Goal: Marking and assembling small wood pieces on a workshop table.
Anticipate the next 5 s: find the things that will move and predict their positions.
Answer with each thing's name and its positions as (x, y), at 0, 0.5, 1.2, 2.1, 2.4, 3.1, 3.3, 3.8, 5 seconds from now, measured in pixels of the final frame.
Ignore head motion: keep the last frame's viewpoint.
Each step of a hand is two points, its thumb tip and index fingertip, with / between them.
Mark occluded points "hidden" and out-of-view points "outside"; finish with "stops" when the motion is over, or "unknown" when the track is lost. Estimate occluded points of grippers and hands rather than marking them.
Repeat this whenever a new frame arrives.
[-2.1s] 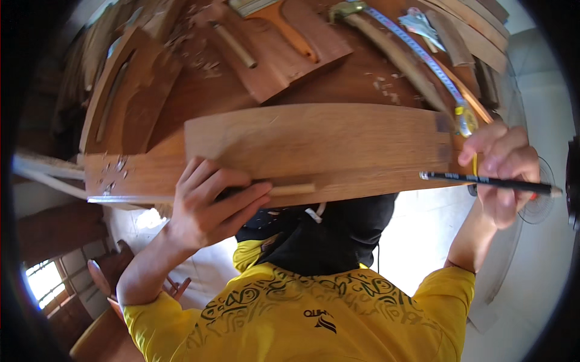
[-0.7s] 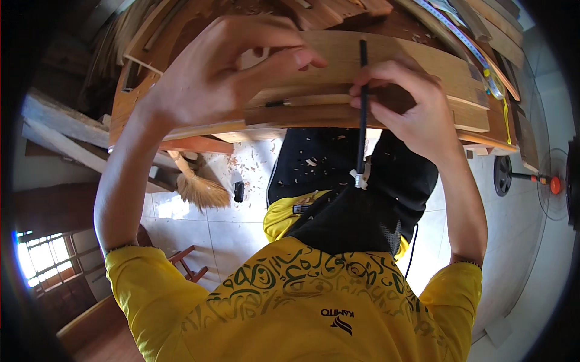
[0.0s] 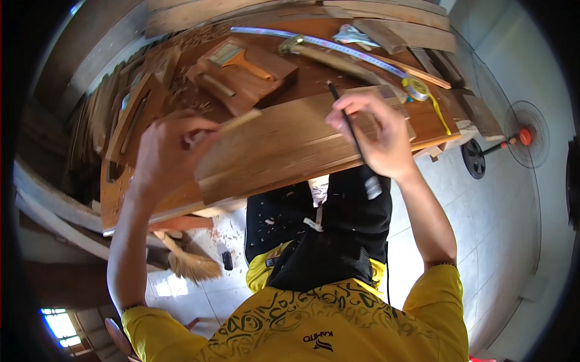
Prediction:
black pencil: (353, 138) (399, 49) (389, 47) (372, 153) (322, 157) (316, 158) (314, 158) (313, 151) (306, 163)
wood-handled carving knife with pointed tip: (228, 126) (199, 130) stops
wood-handled chisel with flat tip: (364, 46) (364, 46) (357, 42) (284, 168) (265, 171) (278, 169) (277, 169) (275, 168) (261, 193)
left hand: (211, 140)/(209, 132) (183, 132)/(183, 128) (194, 157)/(194, 146) (246, 184)/(230, 165) (240, 158)/(246, 143) (262, 168)/(259, 157) (261, 174)/(260, 163) (259, 174)/(259, 163) (297, 247)/(279, 209)
right hand: (341, 122)/(337, 106) (385, 50)/(385, 46) (380, 50)/(383, 43) (333, 165)/(358, 167) (303, 169)/(306, 170) (300, 169)/(297, 164) (299, 171)/(294, 164) (293, 168)/(292, 159) (297, 185)/(290, 174)

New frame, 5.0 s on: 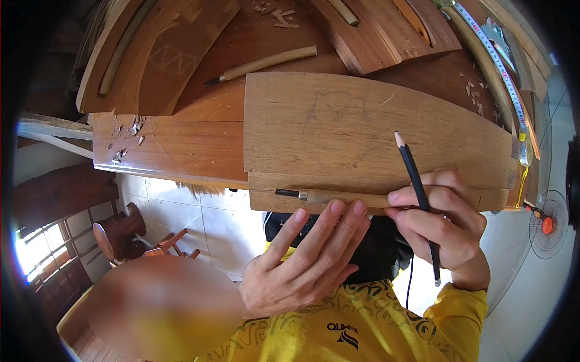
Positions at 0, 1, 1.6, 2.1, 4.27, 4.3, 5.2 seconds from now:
black pencil: (422, 204) (415, 203) (431, 174) (435, 175) (437, 180) (436, 170) (442, 131)
wood-handled chisel with flat tip: (339, 197) (335, 199) (343, 198) (349, 203) (351, 209) stops
left hand: (349, 266)/(352, 224) (341, 259)/(350, 222) (348, 260)/(348, 228) (332, 260)/(355, 225) (324, 273)/(348, 235) (324, 272)/(348, 235) (323, 272)/(341, 241)
right hand: (392, 214)/(400, 212) (391, 222)/(399, 218) (389, 196)/(377, 178) (362, 191)/(349, 174) (351, 196)/(340, 185) (351, 193)/(339, 183) (343, 188)/(335, 177)

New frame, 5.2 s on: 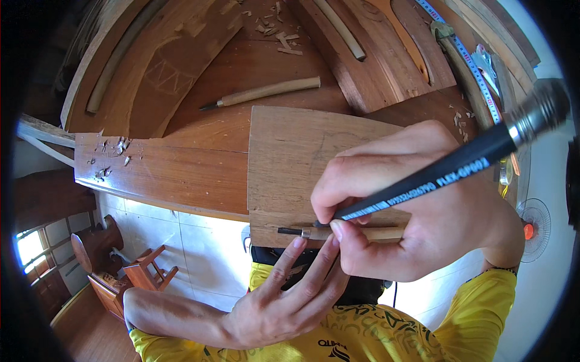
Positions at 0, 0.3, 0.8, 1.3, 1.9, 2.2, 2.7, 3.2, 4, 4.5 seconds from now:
black pencil: (440, 174) (435, 156) (447, 181) (440, 193) (435, 190) (450, 212) (429, 255) (427, 254) (420, 259) (435, 261)
wood-handled chisel with flat tip: (343, 233) (340, 234) (338, 234) (338, 233) (339, 231) (336, 231) (325, 231) (318, 232) (315, 232) (334, 231)
left hand: (316, 297)/(332, 266) (316, 294)/(336, 263) (317, 291)/(342, 259) (321, 290)/(344, 257) (319, 288)/(343, 256) (324, 285)/(329, 268) (317, 293)/(342, 259) stops
right hand: (344, 225)/(338, 217) (349, 224)/(340, 216) (359, 230)/(350, 221) (366, 229)/(353, 221) (361, 228)/(348, 217) (369, 231)/(358, 225) (369, 240)/(360, 237) (368, 241)/(358, 237) (359, 243)/(348, 237) (374, 241)/(364, 237)

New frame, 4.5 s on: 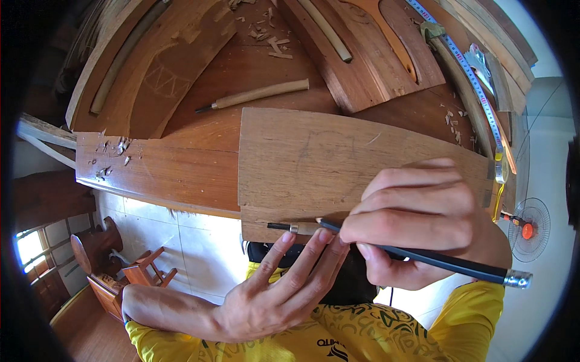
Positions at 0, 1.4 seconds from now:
black pencil: (423, 256) (456, 241)
left hand: (308, 287)/(332, 255) (312, 279)/(319, 258)
right hand: (361, 237)/(350, 232) (400, 233)/(394, 226)

